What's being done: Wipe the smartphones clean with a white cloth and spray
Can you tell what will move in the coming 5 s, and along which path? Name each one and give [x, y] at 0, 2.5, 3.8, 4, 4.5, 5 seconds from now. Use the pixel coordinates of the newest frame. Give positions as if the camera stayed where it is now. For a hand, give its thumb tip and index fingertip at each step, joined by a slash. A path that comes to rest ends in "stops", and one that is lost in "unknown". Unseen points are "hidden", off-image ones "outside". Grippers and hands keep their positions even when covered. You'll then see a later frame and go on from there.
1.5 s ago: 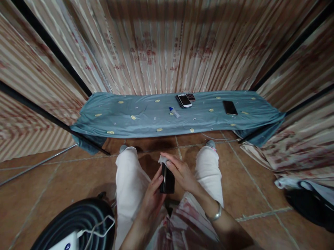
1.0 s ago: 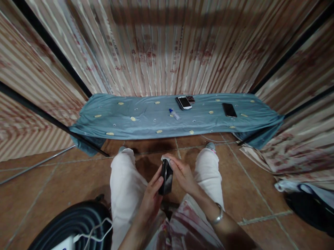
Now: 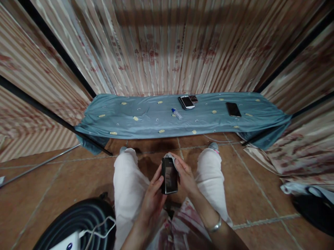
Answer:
black flip phone: [169, 176] hidden [167, 185] [167, 184] [165, 189] [173, 185]
white cleaning cloth: [170, 157] [165, 175] [169, 176] [171, 174] [171, 176] [183, 171]
right hand: [175, 160]/[169, 154] [174, 188]/[166, 176] [174, 176]/[165, 166] [176, 172]/[166, 166] [176, 174]/[166, 171] [184, 166]/[172, 166]

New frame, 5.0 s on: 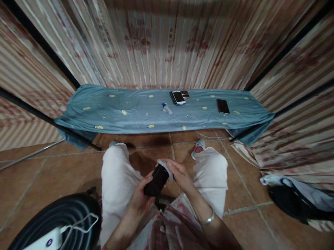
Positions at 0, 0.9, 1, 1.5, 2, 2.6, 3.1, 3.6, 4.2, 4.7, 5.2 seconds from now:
black flip phone: [156, 181] [165, 163] [164, 163] [152, 166] [143, 166] [140, 172] [136, 171] [140, 172] [140, 167] [144, 173] [141, 164]
white cleaning cloth: [166, 167] [171, 153] [170, 153] [161, 157] [151, 159] [143, 166] [138, 164] [142, 158] [151, 157] [139, 155] [149, 150]
left hand: [154, 176]/[159, 173] [170, 166]/[167, 156] [168, 168]/[164, 157] [157, 171]/[149, 156] [146, 171]/[134, 153] [146, 173]/[130, 154] [143, 172]/[126, 155] [144, 175]/[130, 157] [133, 165]/[142, 164] [138, 166]/[147, 168] [135, 160]/[143, 159]
right hand: [167, 162]/[157, 161] [174, 157]/[169, 146] [173, 155]/[167, 147] [160, 157]/[155, 150] [144, 172]/[139, 159] [141, 175]/[137, 160] [138, 187]/[133, 170] [149, 165]/[142, 155] [155, 152]/[145, 150] [151, 146]/[140, 154] [152, 162]/[150, 147]

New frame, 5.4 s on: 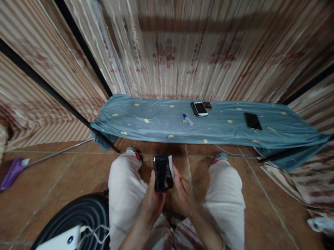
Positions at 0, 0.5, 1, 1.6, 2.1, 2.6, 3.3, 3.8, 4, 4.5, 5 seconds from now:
black flip phone: [163, 173] [165, 174] [169, 184] [171, 187] [167, 183] [165, 182] [162, 180] [161, 186] [164, 189] [170, 194] [169, 185]
white cleaning cloth: [171, 165] [174, 171] [179, 166] [166, 164] [167, 165] [164, 180] [163, 173] [166, 170] [167, 163] [167, 172] [172, 165]
left hand: [156, 168]/[165, 166] [159, 168]/[167, 167] [163, 176]/[174, 179] [166, 178]/[172, 176] [164, 178]/[165, 172] unknown
right hand: [175, 177]/[170, 161] [179, 177]/[172, 164] [183, 163]/[172, 165] [172, 173]/[164, 163] [176, 180]/[163, 168] [166, 201]/[157, 188] [160, 204]/[157, 177] [160, 196]/[157, 176] [161, 187]/[158, 172] [171, 176]/[163, 167] [177, 171]/[170, 161]

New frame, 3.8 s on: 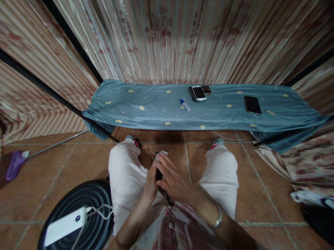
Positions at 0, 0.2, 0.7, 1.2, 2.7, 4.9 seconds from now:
black flip phone: [159, 171] [161, 173] [166, 177] [165, 170] [157, 163] [158, 176]
white cleaning cloth: [162, 156] [163, 149] [163, 158] [168, 151] [166, 187] [160, 161]
left hand: [158, 168]/[158, 162] [161, 170]/[161, 163] [162, 169]/[163, 162] [157, 164]/[161, 157] [160, 165]/[150, 151] [158, 173]/[158, 163]
right hand: [157, 180]/[153, 161] [157, 172]/[154, 158] [167, 161]/[158, 153] [173, 156]/[166, 147] [162, 178]/[159, 177] [154, 192]/[154, 164]

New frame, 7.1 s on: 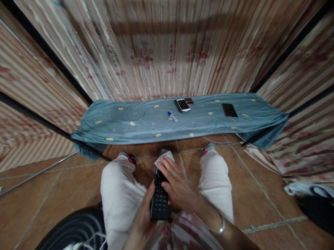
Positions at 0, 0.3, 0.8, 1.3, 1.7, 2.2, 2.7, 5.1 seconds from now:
black flip phone: [161, 190] [160, 189] [160, 190] [163, 184] [162, 186] [159, 195] [154, 188] hidden
white cleaning cloth: [164, 159] [158, 167] [161, 162] [161, 168] [165, 165] [170, 159] [170, 158] [149, 173]
left hand: [156, 184]/[160, 179] [154, 183]/[159, 176] [156, 190]/[156, 182] [158, 200]/[158, 186] [156, 195]/[160, 181] [154, 197]/[164, 190] [148, 189]/[160, 184] unknown
right hand: [163, 182]/[158, 164] [157, 190]/[152, 172] [156, 188]/[153, 172] [164, 185]/[155, 178] [165, 172]/[157, 170] [168, 154]/[163, 151] [170, 147]/[166, 147] [141, 208]/[140, 180]

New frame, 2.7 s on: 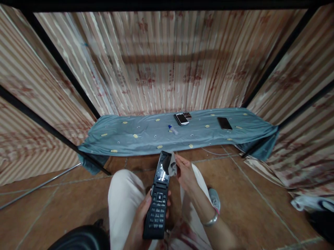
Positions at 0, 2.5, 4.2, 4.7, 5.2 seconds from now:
black flip phone: [159, 194] hidden [152, 178] [161, 172] [154, 177]
white cleaning cloth: [173, 166] [153, 182] [156, 195] [165, 182] [156, 191]
right hand: [173, 155]/[169, 156] [146, 217]/[145, 188] [150, 224]/[150, 196] [161, 201]/[161, 178] [144, 225]/[148, 191]

